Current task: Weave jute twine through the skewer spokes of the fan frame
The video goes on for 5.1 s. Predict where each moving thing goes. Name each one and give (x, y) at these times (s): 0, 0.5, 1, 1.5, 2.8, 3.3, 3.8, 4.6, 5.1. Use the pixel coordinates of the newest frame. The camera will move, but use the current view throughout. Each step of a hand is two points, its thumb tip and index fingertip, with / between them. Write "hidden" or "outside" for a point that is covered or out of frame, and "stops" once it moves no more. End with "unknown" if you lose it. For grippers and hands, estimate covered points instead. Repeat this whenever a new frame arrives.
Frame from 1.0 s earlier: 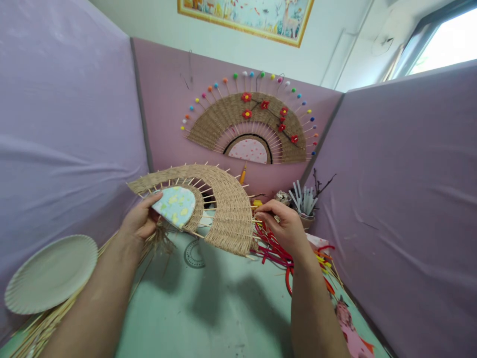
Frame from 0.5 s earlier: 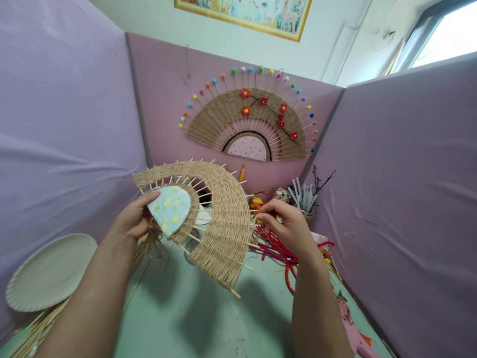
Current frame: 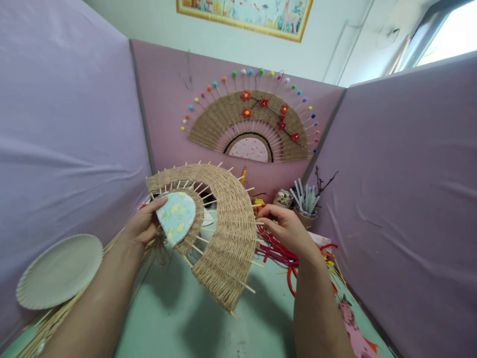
woven jute fan frame: (209, 225) (197, 265) (190, 280) (193, 285) (184, 306) (183, 304) (180, 308) (182, 318) (187, 313)
jute twine strand: (256, 224) (244, 258) (238, 251) (235, 247) (233, 249) (228, 241) (228, 239) (237, 245) (229, 239)
left hand: (169, 201)/(175, 196) (159, 239)/(165, 231) (152, 242)/(159, 231) (152, 246)/(161, 236) (154, 256)/(163, 249) (156, 254)/(166, 250) (158, 258)/(163, 255) (159, 267)/(166, 258) (157, 268)/(165, 259)
right hand: (257, 219)/(259, 223) (244, 250)/(249, 252) (240, 240)/(241, 243) (234, 239)/(241, 242) (231, 240)/(236, 239) (227, 236)/(230, 239) (229, 241)/(230, 238) (236, 237)/(238, 232) (228, 237)/(231, 239)

